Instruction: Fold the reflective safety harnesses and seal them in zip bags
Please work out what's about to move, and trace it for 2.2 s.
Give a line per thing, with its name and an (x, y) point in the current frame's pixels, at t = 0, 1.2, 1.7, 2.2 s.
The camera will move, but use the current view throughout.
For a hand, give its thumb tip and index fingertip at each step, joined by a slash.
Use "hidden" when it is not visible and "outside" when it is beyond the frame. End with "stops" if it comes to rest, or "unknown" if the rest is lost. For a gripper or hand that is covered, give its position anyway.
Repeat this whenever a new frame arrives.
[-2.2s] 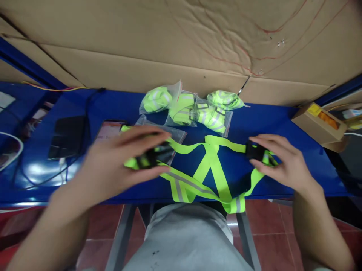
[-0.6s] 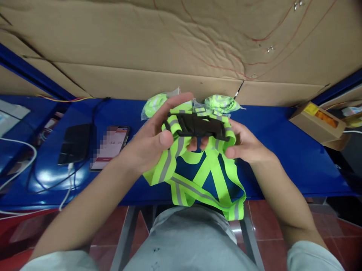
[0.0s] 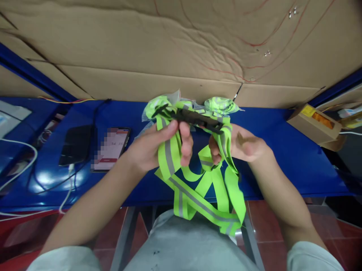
neon yellow reflective harness with black buckle: (201, 162) (198, 130) (198, 134) (206, 134)
left hand: (183, 127)/(190, 141) (204, 100)/(196, 106) (215, 109)/(213, 98) (222, 134)/(222, 121)
right hand: (250, 147)/(213, 141) (220, 100)/(207, 82) (205, 92)/(200, 96) (219, 77)/(220, 95)

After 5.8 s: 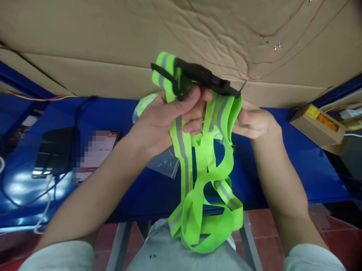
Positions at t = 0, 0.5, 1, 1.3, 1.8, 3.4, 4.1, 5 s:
neon yellow reflective harness with black buckle: (203, 147) (199, 141) (196, 138) (201, 132) (201, 121) (202, 127) (197, 126) (172, 101)
left hand: (210, 91)/(209, 101) (195, 69)/(217, 84) (206, 79)/(217, 96) (207, 88)/(211, 107) (218, 101)/(222, 96) (219, 137)/(237, 134) (217, 117)/(224, 118) (173, 64)/(201, 64)
right hand: (238, 114)/(211, 109) (231, 89)/(211, 94) unknown

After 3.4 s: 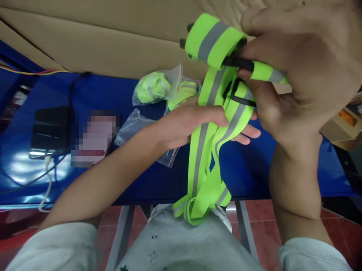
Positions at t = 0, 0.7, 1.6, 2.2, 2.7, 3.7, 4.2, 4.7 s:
neon yellow reflective harness with black buckle: (218, 109) (210, 108) (181, 74) (164, 71) (157, 63) (214, 109) (219, 88) (208, 98)
left hand: (236, 122)/(260, 119) (236, 97)/(244, 100) (186, 15)/(228, 14) (61, 13)/outside outside (220, 42)/(256, 66) (230, 86)/(248, 82) unknown
right hand: (254, 75)/(229, 47) (238, 87)/(234, 54) (226, 78)/(220, 62) (194, 127)/(197, 119) (202, 136)/(196, 120) (246, 89)/(225, 67) (233, 78)/(237, 41) (254, 77)/(223, 42)

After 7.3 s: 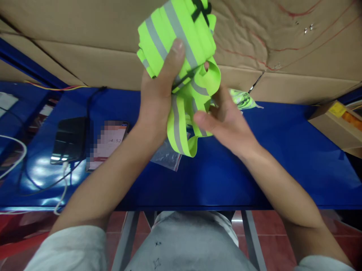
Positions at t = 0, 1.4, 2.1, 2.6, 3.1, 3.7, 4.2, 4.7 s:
neon yellow reflective harness with black buckle: (182, 68) (225, 96) (218, 109) (233, 110) (223, 141) (224, 144) (229, 150) (231, 159)
clear plastic zip bag: (163, 152) (163, 152) (163, 152) (163, 152) (163, 152) (182, 152) (191, 153) (194, 158)
left hand: (181, 42)/(190, 40) (212, 114)/(222, 70) (218, 127)/(220, 100) (202, 150)/(207, 74) (193, 173)/(202, 142) (201, 174)/(203, 134) (206, 174)/(209, 132) (209, 176)/(214, 138)
right hand: (186, 118)/(198, 76) (243, 63)/(212, 98) (209, 113)/(209, 94) (229, 96)/(225, 97) (224, 131)/(219, 133) (221, 136)/(218, 135) (224, 142)/(222, 140) (222, 153)/(222, 152)

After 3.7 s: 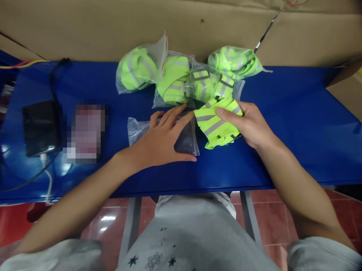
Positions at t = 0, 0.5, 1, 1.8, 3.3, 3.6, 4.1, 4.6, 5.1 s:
neon yellow reflective harness with black buckle: (219, 123) (225, 130) (228, 140) (224, 146) (203, 146) (206, 144) (198, 145) (195, 143) (193, 141)
clear plastic zip bag: (164, 135) (171, 137) (176, 144) (194, 140) (154, 142) (156, 144) (153, 139) (151, 140) (140, 143)
left hand: (195, 158)/(195, 112) (200, 158)/(200, 108) (203, 160)/(207, 116) (212, 165)/(218, 115) (204, 161)/(209, 116) (205, 162)/(210, 114) (206, 158)/(207, 104) (204, 154)/(206, 100) (204, 152)/(209, 103)
right hand: (215, 113)/(212, 112) (218, 120)/(217, 119) (216, 134)/(217, 133) (212, 142)/(212, 130) (204, 133)/(201, 129) (204, 129)/(209, 121) (202, 134)/(196, 132) (194, 160)/(186, 139) (201, 148)/(191, 132)

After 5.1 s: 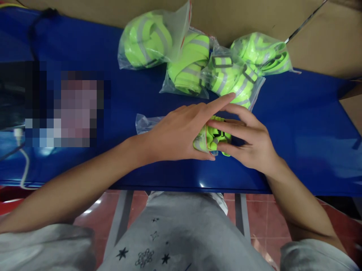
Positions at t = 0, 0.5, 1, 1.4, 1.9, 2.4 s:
neon yellow reflective harness with black buckle: (208, 137) (196, 134) (174, 130) (177, 157) (183, 167) (179, 170)
clear plastic zip bag: (174, 135) (176, 131) (180, 132) (181, 151) (183, 161) (183, 164)
left hand: (216, 151)/(233, 96) (216, 144)/(241, 88) (218, 145)/(264, 126) (212, 135)/(207, 122) (215, 139)/(213, 121) (213, 133)/(221, 144)
right hand: (216, 146)/(209, 127) (209, 143)/(195, 129) (205, 173)/(200, 162) (215, 160)/(209, 157) (219, 147)/(206, 135) (230, 131)/(224, 128)

